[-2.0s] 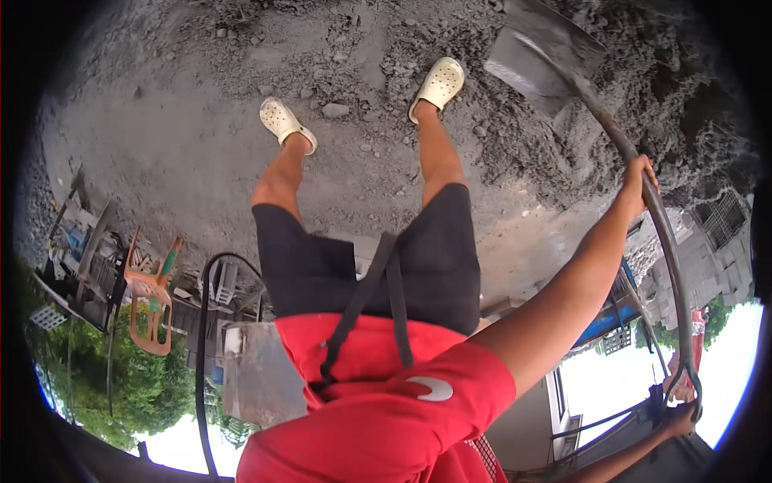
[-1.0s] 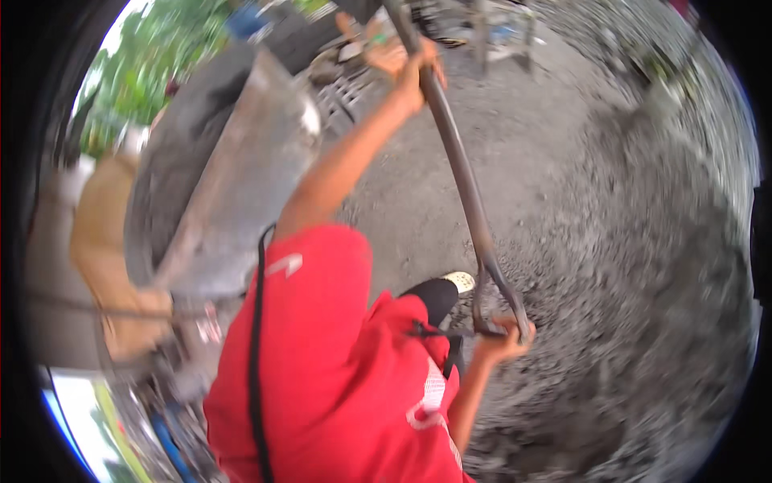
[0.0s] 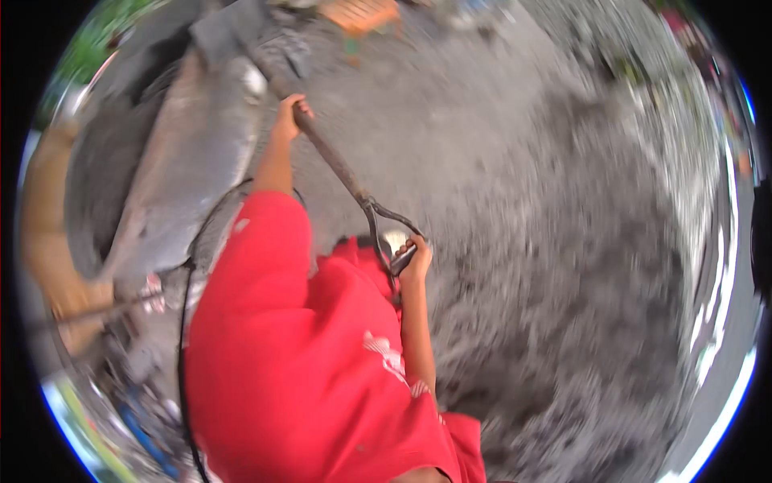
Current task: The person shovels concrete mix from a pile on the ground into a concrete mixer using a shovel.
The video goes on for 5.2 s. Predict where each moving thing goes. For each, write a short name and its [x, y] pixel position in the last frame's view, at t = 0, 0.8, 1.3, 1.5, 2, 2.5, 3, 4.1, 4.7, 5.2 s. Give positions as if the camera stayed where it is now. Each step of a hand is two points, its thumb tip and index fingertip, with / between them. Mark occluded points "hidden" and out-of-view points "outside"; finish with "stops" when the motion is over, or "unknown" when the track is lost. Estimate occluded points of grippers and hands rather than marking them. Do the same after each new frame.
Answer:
metal shovel with D-handle: [309, 130] [386, 459] [381, 406] [377, 396] [419, 190] [223, 78] [329, 108] [368, 404] [402, 356] [430, 124]
left hand: [299, 99]/[296, 106] [396, 467]/[391, 470] [394, 401]/[390, 401] [391, 389]/[387, 389] [427, 175]/[420, 176] [193, 51]/[209, 53] [308, 69]/[303, 77] [383, 400]/[381, 399] [422, 346]/[419, 346] [427, 82]/[424, 93]
right hand: [412, 239]/[412, 242] outside outside [343, 471]/[342, 471] [433, 326]/[435, 327] [350, 184]/[355, 176] [439, 256]/[446, 254] [316, 475]/[313, 477] [343, 424]/[341, 427] [465, 338]/[470, 340]

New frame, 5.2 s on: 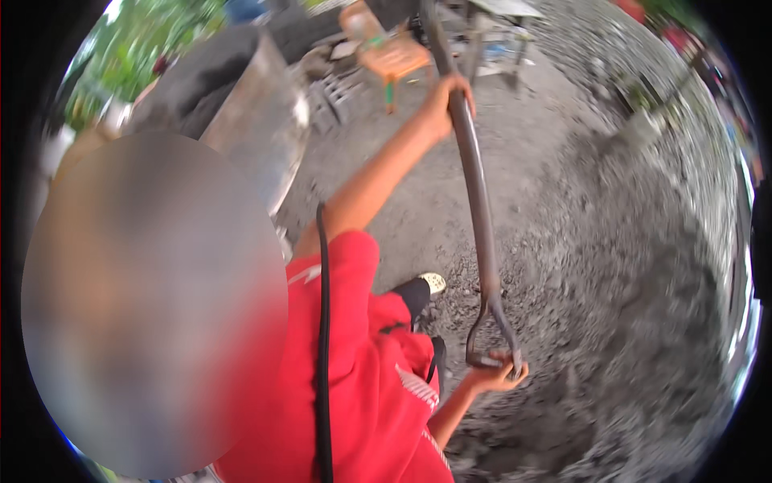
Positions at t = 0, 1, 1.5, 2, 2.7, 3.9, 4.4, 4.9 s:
metal shovel with D-handle: [462, 121] [407, 194] [420, 471] [372, 411] [445, 356] [439, 387] [479, 316] [347, 87]
left hand: [456, 86]/[454, 96] [399, 159]/[393, 162] [436, 467]/[431, 469] [395, 409]/[392, 409] [464, 357]/[461, 355] [452, 381]/[449, 379] [500, 305]/[494, 304] [332, 39]/[337, 51]
right hand: [508, 356]/[513, 358] [485, 336]/[494, 335] outside outside [357, 421]/[353, 420] [357, 445]/[355, 444] [411, 424]/[409, 422] [538, 309]/[543, 312]

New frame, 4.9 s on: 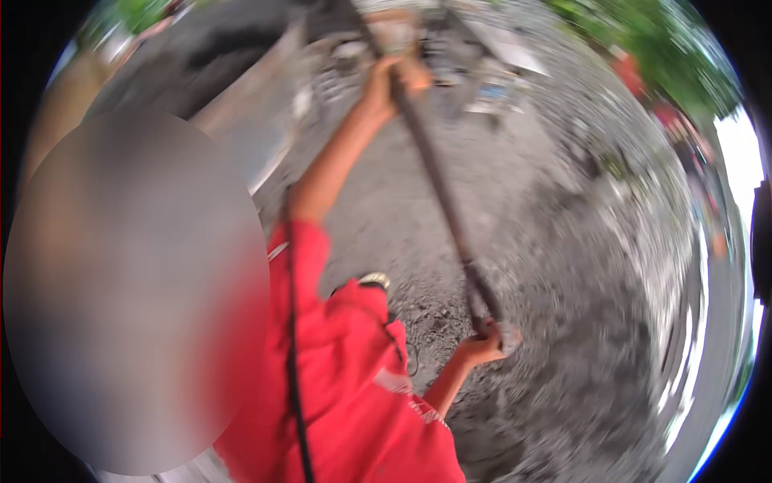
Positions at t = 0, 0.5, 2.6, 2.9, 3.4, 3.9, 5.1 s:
metal shovel with D-handle: [408, 115] [338, 133] [432, 253] [369, 72] [373, 130] [364, 434] [441, 288]
left hand: [406, 66]/[404, 78] [307, 86]/[312, 96] [443, 243]/[438, 247] [359, 41]/[366, 50] [373, 108]/[371, 115] [378, 431]/[374, 430] [452, 273]/[447, 271]
right hand: [496, 329]/[499, 332] [456, 283]/[461, 284] [400, 392]/[404, 395] [448, 217]/[464, 222] [440, 278]/[453, 281] outside [389, 396]/[385, 398]

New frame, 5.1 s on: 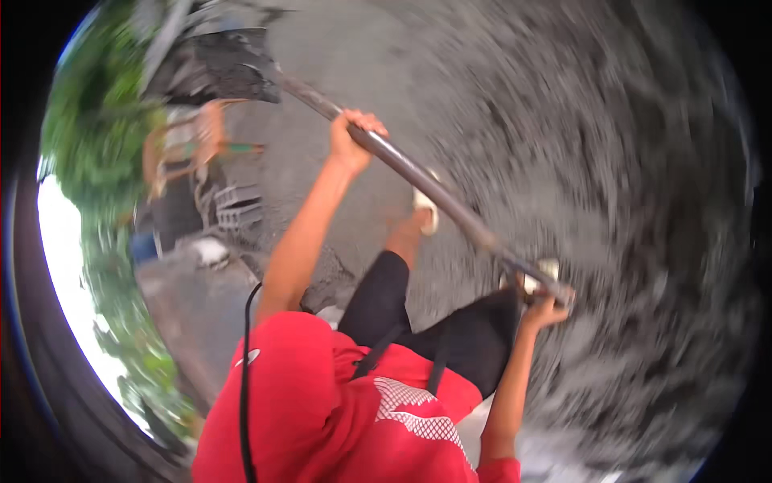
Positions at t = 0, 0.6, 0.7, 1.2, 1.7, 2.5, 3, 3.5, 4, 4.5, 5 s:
metal shovel with D-handle: [376, 145] [163, 356] [169, 354] [211, 266] [575, 395] [564, 258] [239, 192] [145, 350] [253, 236] [615, 405] [564, 300]
left hand: [350, 122]/[346, 132] [163, 336]/[167, 331] [171, 340]/[173, 335] [185, 239]/[190, 248] [592, 383]/[587, 387] [574, 233]/[571, 234] [206, 179]/[214, 185] [148, 334]/[152, 327] [250, 194]/[249, 206] [629, 387]/[625, 393] [564, 271]/[561, 275]
right hand: [548, 279]/[549, 282] [228, 354]/[210, 355] [250, 351]/[231, 353] [408, 263]/[420, 245] outside [548, 402]/[549, 402] [552, 298]/[549, 297] [175, 357]/[156, 355] [498, 286]/[500, 292] unknown

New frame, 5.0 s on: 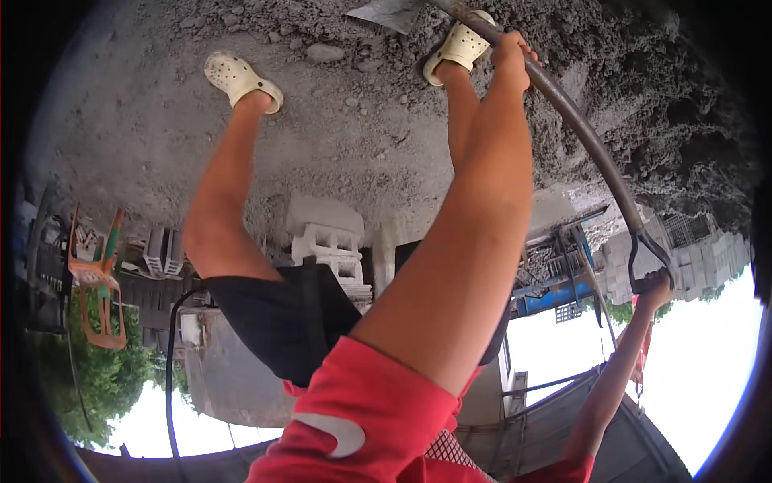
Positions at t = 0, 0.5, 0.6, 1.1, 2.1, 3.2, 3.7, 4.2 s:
metal shovel with D-handle: [537, 77] [64, 204] [73, 384] [242, 466] [570, 182] [304, 48] outside [218, 433]
left hand: [511, 34]/[511, 41] [37, 210]/[41, 215] [55, 366]/[59, 366] [218, 444]/[215, 442] [518, 106]/[513, 128] [255, 27]/[255, 38] [191, 480]/[194, 476] [220, 444]/[220, 441]
right hand: [661, 262]/[660, 265] [475, 70]/[493, 61] [367, 183]/[395, 154] outside [699, 345]/[702, 340] [572, 136]/[580, 136] [307, 475]/outside [215, 477]/outside

